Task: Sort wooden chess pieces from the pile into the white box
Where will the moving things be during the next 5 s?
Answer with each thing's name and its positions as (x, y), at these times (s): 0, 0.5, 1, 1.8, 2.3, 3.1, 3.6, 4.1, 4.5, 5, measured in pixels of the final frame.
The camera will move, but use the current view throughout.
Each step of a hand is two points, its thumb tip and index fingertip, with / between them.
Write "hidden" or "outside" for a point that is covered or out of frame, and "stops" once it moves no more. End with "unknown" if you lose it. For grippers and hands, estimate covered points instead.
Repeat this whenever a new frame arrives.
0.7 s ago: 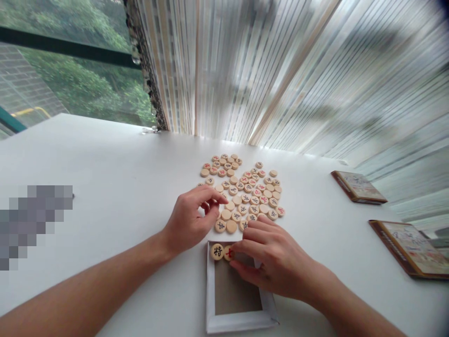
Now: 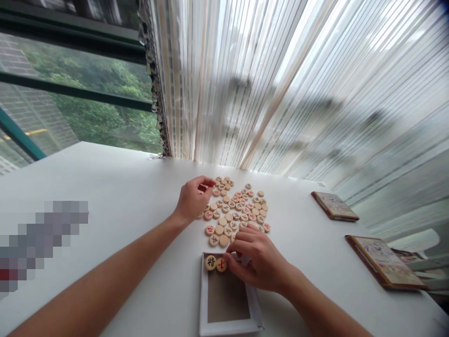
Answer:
round wooden chess piece with red 士: hidden hidden (240, 195) (231, 224) (232, 225) (232, 224) (233, 225) stops
left hand: (213, 187)/(217, 185) (238, 198)/(235, 196) (240, 199)/(238, 197) (235, 223)/(229, 218) (235, 225)/(232, 221) (235, 228)/(232, 226) (235, 228)/(233, 227) (236, 228)/(234, 228) (234, 227)/(232, 227) (236, 231)/(233, 229)
right hand: (227, 255)/(233, 263) (229, 248)/(234, 257) (229, 246)/(236, 257) (230, 232)/(231, 238) (235, 224)/(233, 238) (231, 230)/(230, 230) stops

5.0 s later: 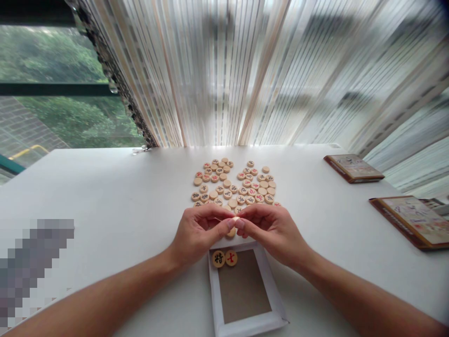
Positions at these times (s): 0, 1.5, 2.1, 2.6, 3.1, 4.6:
left hand: (240, 223)/(237, 221) (242, 235)/(250, 218) (240, 230)/(243, 209) (239, 234)/(248, 216) (240, 234)/(247, 216) (237, 227)/(235, 212)
right hand: (231, 228)/(234, 226) (231, 232)/(239, 229) (236, 225)/(235, 225) (233, 234)/(241, 229) (234, 228)/(240, 233) (235, 230)/(233, 212)

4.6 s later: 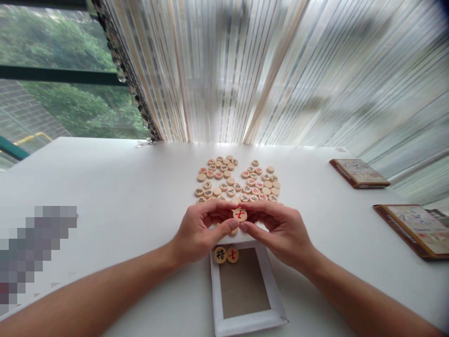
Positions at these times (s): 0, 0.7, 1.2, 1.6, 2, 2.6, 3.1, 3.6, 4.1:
round wooden chess piece with red 士: (240, 214) (239, 213) (241, 215) (240, 215) (239, 216) (242, 225) (242, 223) (244, 226) (244, 228)
left hand: (240, 224)/(239, 210) (240, 224)/(238, 210) (239, 222)/(244, 209) (241, 224)/(245, 212) (241, 229)/(243, 205) (242, 234)/(251, 223) (244, 233)/(249, 216) (241, 232)/(250, 222) (241, 235)/(250, 222)
right hand: (239, 227)/(237, 209) (240, 224)/(241, 211) (237, 230)/(241, 211) (239, 222)/(244, 219) (240, 217)/(244, 228) (237, 224)/(249, 236) (241, 222)/(246, 232) (236, 226)/(253, 241) (238, 226)/(256, 242)

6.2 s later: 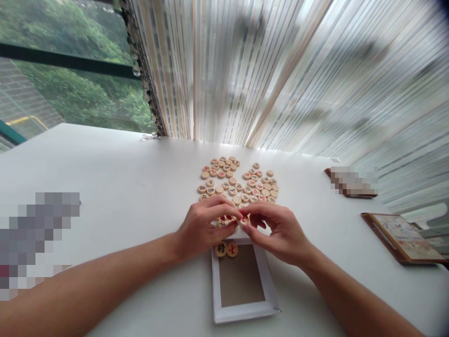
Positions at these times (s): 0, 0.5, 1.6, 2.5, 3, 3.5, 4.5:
round wooden chess piece with red 士: (244, 220) (247, 220) (233, 250) stops
left hand: (237, 221)/(242, 221) (230, 219)/(242, 221) (223, 209)/(232, 205) (222, 209)/(232, 206) (218, 197)/(224, 194) (204, 152)/(206, 146) (255, 171)/(253, 165)
right hand: (243, 226)/(237, 219) (244, 230)/(240, 221) (237, 255)/(235, 251) (239, 253)/(239, 250) (265, 198)/(265, 210) (274, 183)/(273, 197) (273, 179)/(272, 195)

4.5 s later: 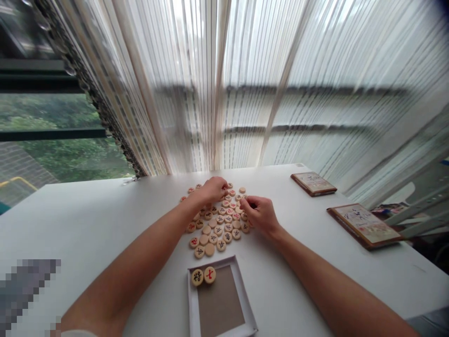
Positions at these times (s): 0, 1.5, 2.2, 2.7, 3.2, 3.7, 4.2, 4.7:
round wooden chess piece with black 士: (227, 190) (204, 230) (206, 233) (206, 234) (204, 234) (204, 234) (207, 235) (207, 236)
left hand: (230, 191)/(229, 186) (204, 231)/(205, 226) (206, 235)/(206, 229) (207, 237)/(205, 233) (204, 232)/(205, 225) (207, 242)/(208, 226) (206, 241)/(208, 227) (206, 245)/(210, 230)
right hand: (239, 199)/(244, 212) (204, 230)/(212, 241) (209, 233)/(208, 236) (205, 236)/(208, 238) (206, 236)/(204, 229) (203, 238)/(206, 231) (200, 245)/(208, 233) (195, 246)/(209, 237)

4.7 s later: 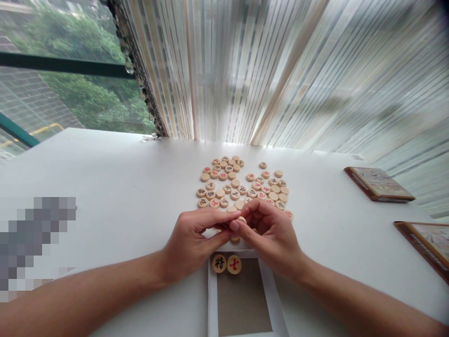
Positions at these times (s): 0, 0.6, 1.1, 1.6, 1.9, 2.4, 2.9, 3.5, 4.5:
round wooden chess piece with black 士: (241, 221) (236, 220) (239, 220) (235, 221) (235, 220) (234, 216) (235, 215) (235, 214) (237, 232)
left hand: (237, 231)/(244, 214) (237, 230)/(241, 211) (234, 232)/(243, 213) (236, 232)/(240, 214) (236, 229)/(238, 211) (234, 223)/(232, 210) (235, 224)/(231, 207) (234, 221)/(234, 210) (240, 240)/(243, 226)
right hand: (226, 230)/(241, 222) (235, 222)/(239, 218) (230, 228)/(242, 221) (235, 219)/(240, 222) (238, 217)/(236, 220) (233, 227)/(235, 211) (234, 226)/(232, 210) (237, 220)/(236, 228) (237, 226)/(246, 244)

